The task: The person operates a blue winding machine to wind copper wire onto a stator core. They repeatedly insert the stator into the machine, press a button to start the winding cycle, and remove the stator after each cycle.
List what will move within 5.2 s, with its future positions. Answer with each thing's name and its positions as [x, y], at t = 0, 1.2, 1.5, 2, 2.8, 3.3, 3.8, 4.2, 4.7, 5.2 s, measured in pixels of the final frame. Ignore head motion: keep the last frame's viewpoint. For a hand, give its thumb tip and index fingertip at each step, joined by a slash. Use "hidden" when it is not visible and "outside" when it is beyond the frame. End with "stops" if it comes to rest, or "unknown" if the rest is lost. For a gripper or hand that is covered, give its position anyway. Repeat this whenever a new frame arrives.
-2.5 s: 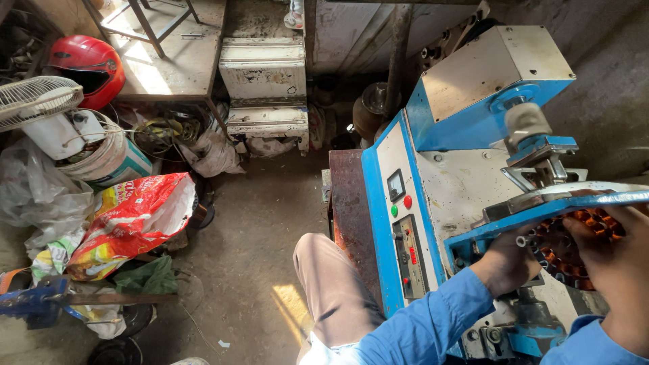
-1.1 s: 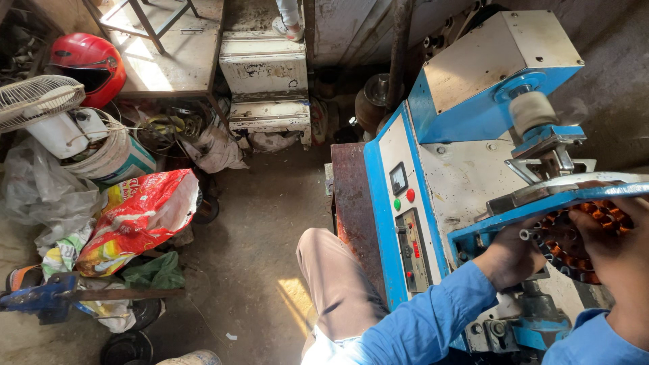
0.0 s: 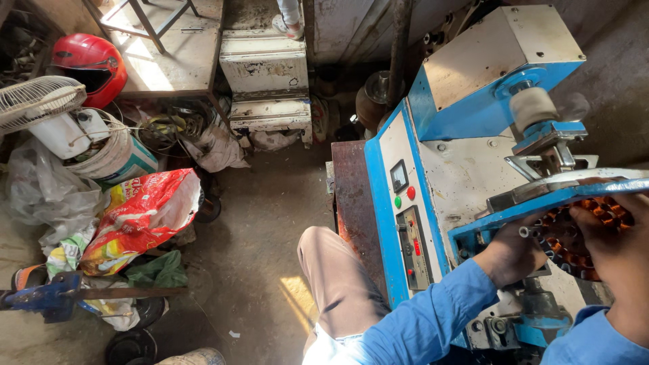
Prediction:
copper-wound stator core: [578, 234] [561, 231] [565, 233] [567, 230] [566, 231] [564, 232] [564, 230] [566, 231] [569, 234] [570, 236]
left hand: [544, 206]/[565, 210] [525, 213]/[543, 215] [530, 205]/[539, 201] [529, 204]/[542, 202] [531, 205]/[538, 201] [528, 205]/[542, 203] [525, 206]/[540, 204] [525, 209]/[540, 209] stops

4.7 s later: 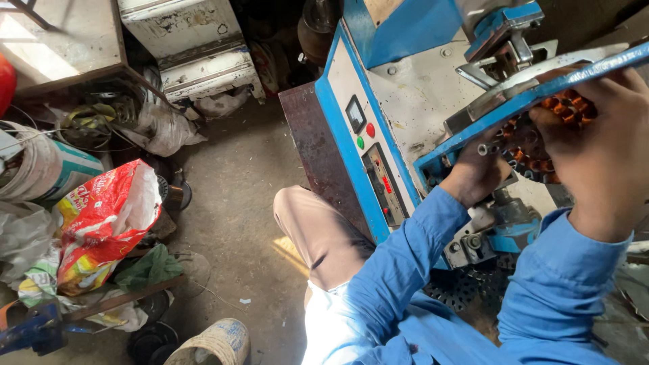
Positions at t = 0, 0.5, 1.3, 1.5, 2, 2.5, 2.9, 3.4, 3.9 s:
copper-wound stator core: [548, 135] [549, 136] [551, 135] [551, 136] [547, 136] [565, 131] [560, 133] [546, 149] [567, 134]
left hand: [500, 122]/[516, 115] [503, 120]/[518, 116] [503, 121]/[521, 118] [502, 120]/[518, 114] [492, 124]/[517, 116] [443, 74]/[449, 60] [447, 144]/[445, 150] [474, 157]/[523, 149] [531, 162]/[512, 129]
right hand: [545, 118]/[553, 93] [542, 118]/[554, 94] [542, 122]/[553, 96] [543, 121]/[557, 91] [553, 119]/[562, 87] [552, 112]/[562, 86] [549, 111]/[561, 87] [610, 132]/[581, 108] outside/[621, 110]

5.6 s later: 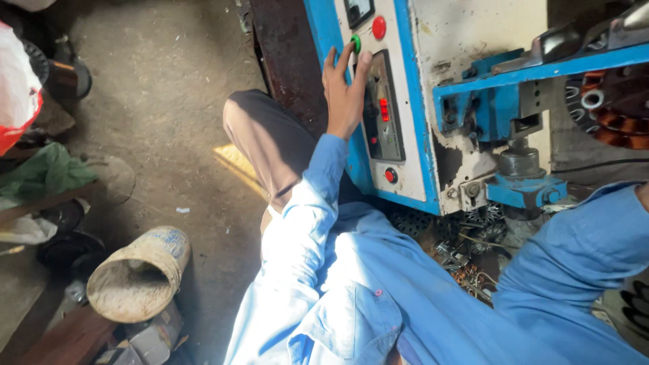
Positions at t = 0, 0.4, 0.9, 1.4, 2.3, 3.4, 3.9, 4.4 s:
copper-wound stator core: hidden [607, 103] [605, 95] [580, 88] [596, 79] [614, 90] [616, 86] [616, 85]
left hand: [363, 58]/[349, 42] [478, 138]/[478, 130] [566, 76]/[577, 67] [571, 58]/[578, 60] [533, 91]/[550, 72] [546, 59]/[560, 57] [549, 56]/[559, 51] [551, 55]/[562, 49]

